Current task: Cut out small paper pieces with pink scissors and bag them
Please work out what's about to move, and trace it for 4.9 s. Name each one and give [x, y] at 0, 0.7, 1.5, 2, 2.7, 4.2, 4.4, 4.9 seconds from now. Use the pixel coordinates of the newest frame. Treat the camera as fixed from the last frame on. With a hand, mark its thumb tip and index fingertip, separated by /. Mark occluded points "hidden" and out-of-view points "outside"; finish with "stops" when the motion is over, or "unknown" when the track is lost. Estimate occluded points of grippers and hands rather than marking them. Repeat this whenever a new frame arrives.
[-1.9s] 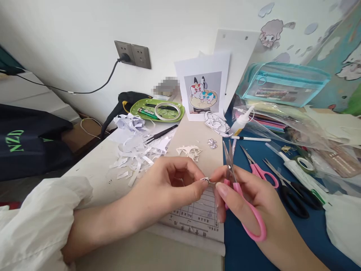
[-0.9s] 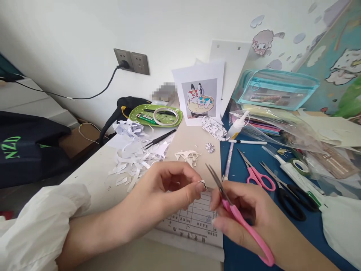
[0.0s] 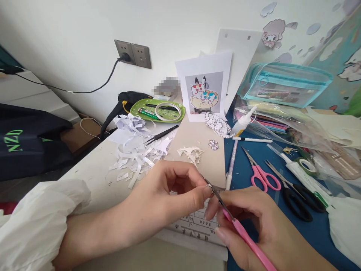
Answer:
pink-handled scissors: [236, 224] [233, 220] [231, 215] [232, 217] [233, 221] [236, 221] stops
small white paper cutout with black outline: [209, 188] [208, 187] [208, 180] [208, 181] [208, 188] [201, 176] stops
left hand: [218, 192]/[210, 205] [215, 189]/[206, 204] [214, 181]/[208, 192] [214, 180]/[207, 194] [218, 194]/[208, 202] [209, 177]/[199, 186] [207, 176]/[198, 186] [208, 179]/[195, 186]
right hand: [220, 236]/[209, 227] [220, 227]/[215, 231] [226, 223]/[228, 223] [218, 224]/[218, 225] [222, 228]/[220, 233] [220, 237]/[205, 227] [219, 232]/[205, 224] [217, 227]/[206, 221]

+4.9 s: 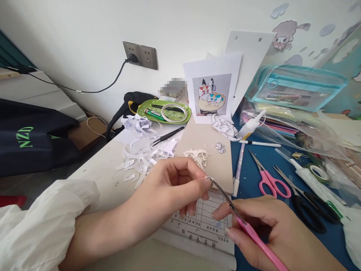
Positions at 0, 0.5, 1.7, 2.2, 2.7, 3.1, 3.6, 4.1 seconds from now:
left hand: [219, 184]/[205, 191] [215, 183]/[204, 191] [212, 180]/[203, 191] [213, 182]/[204, 194] [214, 181]/[204, 192] stops
right hand: [225, 233]/[213, 226] [225, 235]/[213, 228] [227, 228]/[218, 230] [227, 236]/[218, 235] [231, 233]/[219, 233] [229, 230]/[221, 233] [228, 232]/[221, 235] [229, 237]/[220, 237]

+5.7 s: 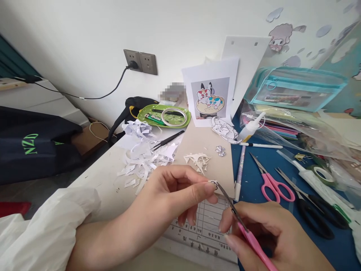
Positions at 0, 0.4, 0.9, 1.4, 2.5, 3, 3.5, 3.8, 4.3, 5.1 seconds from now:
pink-handled scissors: hidden [243, 231] [240, 231] [242, 236] [240, 235] [243, 233] [248, 239] [251, 243] [247, 237] [245, 244]
small white paper cutout with black outline: [213, 184] [216, 188] [213, 190] [213, 195] [214, 195] [214, 194] [220, 207] [221, 206] [221, 201] [222, 209]
left hand: [217, 184]/[217, 198] [219, 188]/[219, 204] [221, 191]/[212, 202] [223, 197]/[212, 205] [226, 198]/[212, 206] [224, 197]/[213, 204] [229, 221]/[213, 222] [229, 214]/[214, 222] [230, 207]/[216, 210] [230, 224]/[217, 220]

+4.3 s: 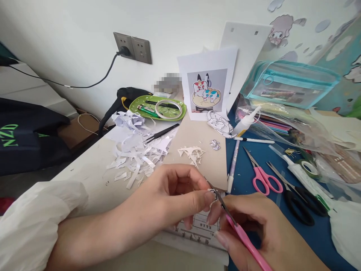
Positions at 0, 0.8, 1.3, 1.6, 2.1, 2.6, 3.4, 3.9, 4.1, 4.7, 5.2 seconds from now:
small white paper cutout with black outline: [213, 193] [213, 201] [214, 202] [214, 200] [213, 199] [211, 198] [213, 190] [211, 193] stops
left hand: [222, 200]/[208, 202] [221, 215]/[208, 212] [222, 215]/[210, 214] [221, 211]/[209, 211] [218, 209]/[207, 211] [216, 204]/[205, 209] [220, 193]/[211, 203] [217, 196]/[209, 208] [217, 197]/[209, 207] [215, 198]/[210, 208] [218, 208]/[208, 207]
right hand: [222, 239]/[220, 240] [210, 252]/[203, 206] [213, 263]/[204, 212] [216, 250]/[197, 231] [223, 234]/[211, 243] [223, 240]/[214, 253] [223, 235]/[214, 231] [217, 242]/[203, 215] unknown

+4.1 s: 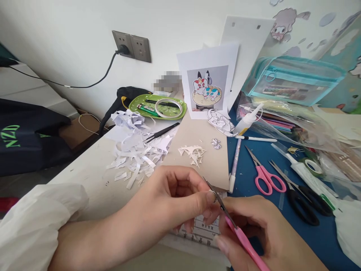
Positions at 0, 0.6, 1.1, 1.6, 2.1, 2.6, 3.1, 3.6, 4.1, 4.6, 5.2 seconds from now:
pink-handled scissors: [236, 230] [236, 231] [236, 227] [249, 198] [244, 220] [239, 222] [236, 221] [238, 212] [241, 219] [242, 214] [245, 220]
small white paper cutout with black outline: [213, 194] [213, 195] [213, 195] [210, 186] [210, 183] [208, 182] [207, 184] [206, 184] [215, 195] [220, 201] [213, 187]
left hand: [219, 197]/[211, 208] [217, 198]/[212, 210] [220, 209]/[210, 208] [222, 191]/[210, 195] [216, 184]/[209, 193] [214, 186]/[206, 194] [213, 184]/[204, 192] [212, 185]/[202, 193] [224, 200]/[218, 204] [232, 200]/[219, 206] [223, 189]/[214, 199]

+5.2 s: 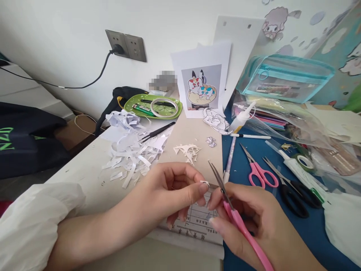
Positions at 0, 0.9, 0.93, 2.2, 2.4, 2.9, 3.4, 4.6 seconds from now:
pink-handled scissors: [235, 215] [231, 219] [231, 219] [234, 219] [233, 217] [232, 217] [234, 223] [238, 203]
small white paper cutout with black outline: [205, 184] [199, 182] [199, 182] [199, 183] [200, 181] [201, 179] [203, 188] [215, 168]
left hand: [213, 186]/[206, 196] [209, 187]/[197, 197] [209, 188]/[196, 197] [207, 192]/[196, 195] [207, 183]/[199, 193] [209, 182]/[201, 190] [212, 206]/[201, 201] [211, 178]/[206, 176]
right hand: [214, 226]/[214, 217] [214, 236]/[211, 232] [214, 236]/[211, 233] [220, 225]/[213, 233] [219, 223]/[214, 232] [217, 224]/[212, 230] [217, 234]/[206, 216] [220, 204]/[214, 201]

